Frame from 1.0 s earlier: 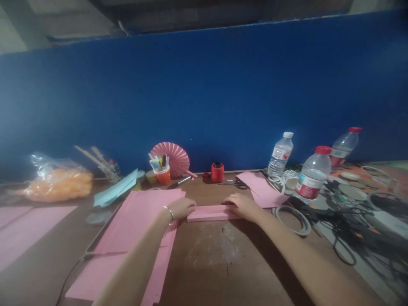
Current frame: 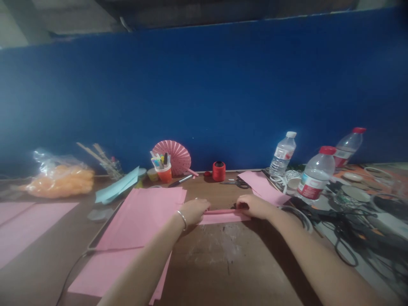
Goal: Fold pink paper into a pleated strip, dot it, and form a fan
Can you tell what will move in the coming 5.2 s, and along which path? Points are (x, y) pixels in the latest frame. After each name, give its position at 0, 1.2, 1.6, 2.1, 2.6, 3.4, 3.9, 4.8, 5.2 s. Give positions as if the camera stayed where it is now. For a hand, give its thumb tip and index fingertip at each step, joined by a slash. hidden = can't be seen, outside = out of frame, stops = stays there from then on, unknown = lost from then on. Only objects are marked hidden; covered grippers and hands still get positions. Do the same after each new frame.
pink pleated paper sheet: (222, 217) (220, 219) (220, 218) (221, 216) (221, 211) (219, 213) (214, 208) (218, 212) (217, 214)
left hand: (201, 212)/(208, 212) (192, 216)/(194, 217) (215, 218)/(217, 213) (223, 215)/(218, 212) (220, 213)/(216, 210) (217, 214)/(213, 216) (191, 207)/(187, 215) (210, 212)/(213, 211) (208, 216)/(209, 219)
right hand: (239, 211)/(240, 211) (243, 215)/(245, 214) (226, 216)/(226, 214) (224, 215)/(224, 211) (226, 215)/(227, 210) (223, 213)/(226, 214) (238, 205)/(240, 212) (229, 209)/(225, 210) (230, 216)/(228, 217)

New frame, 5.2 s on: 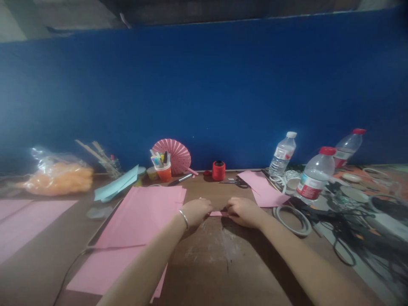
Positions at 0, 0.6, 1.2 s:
pink pleated paper sheet: (217, 213) (216, 214) (219, 202)
left hand: (208, 215)/(209, 218) (212, 212)/(212, 213) (209, 204)/(209, 205)
right hand: (230, 215)/(228, 216) (223, 216)/(225, 215) (228, 202)/(230, 207)

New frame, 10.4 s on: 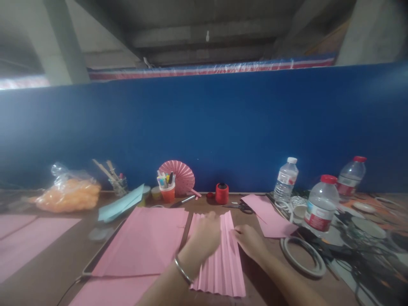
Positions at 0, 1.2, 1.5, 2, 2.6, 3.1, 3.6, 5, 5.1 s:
black and silver marker: (187, 199) (187, 199) (187, 199) (187, 199) (187, 199) (187, 199) (187, 199) (253, 216) (252, 217)
right hand: (235, 230)/(239, 242) (213, 247)/(210, 227) (215, 247)/(214, 226) (222, 245)/(221, 225) (223, 246)/(231, 222) (241, 221)/(242, 209) (242, 217)/(240, 208) (250, 209)/(245, 213) (247, 211)/(245, 214)

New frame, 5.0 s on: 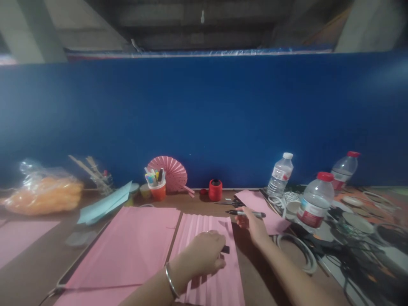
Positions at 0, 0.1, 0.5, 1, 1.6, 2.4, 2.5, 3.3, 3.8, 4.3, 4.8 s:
black and silver marker: (246, 213) (246, 214) (247, 218) (247, 219) (243, 220) (246, 221) (246, 222) (244, 223) (247, 223) stops
black marker cap: (226, 249) (226, 248) (228, 241) (229, 240) (229, 241) (228, 249) (229, 250) (230, 258) stops
left hand: (225, 262)/(223, 250) (224, 260)/(221, 249) (228, 256)/(230, 237) (229, 256)/(232, 238) (230, 257)/(229, 246) (230, 248)/(232, 240) (230, 248)/(232, 240) (232, 257)/(232, 249) (232, 260)/(233, 252) stops
right hand: (243, 208)/(238, 211) (240, 210)/(238, 212) (238, 211)/(241, 219) (238, 213)/(242, 220) (233, 213)/(237, 222) (237, 215)/(242, 223) (238, 215)/(243, 223) (235, 216)/(240, 226) (236, 217)/(241, 227) (239, 218)/(243, 227) (241, 220)/(244, 228)

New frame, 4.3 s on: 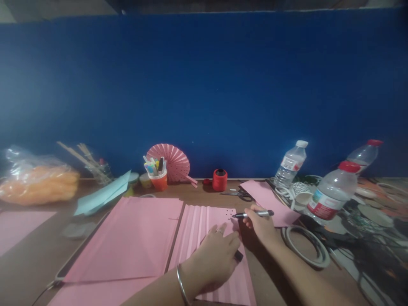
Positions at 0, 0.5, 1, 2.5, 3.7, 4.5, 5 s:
pink pleated paper sheet: (210, 250) (210, 248) (210, 250) (210, 250) (208, 239) stops
black marker cap: (238, 255) (238, 254) (238, 257) (242, 265) (239, 256) (241, 259) (242, 263)
left hand: (240, 257)/(242, 247) (239, 256)/(243, 245) (240, 257)/(245, 240) (242, 269)/(245, 246) (240, 261)/(237, 246) (240, 265)/(239, 250) (238, 267)/(242, 252)

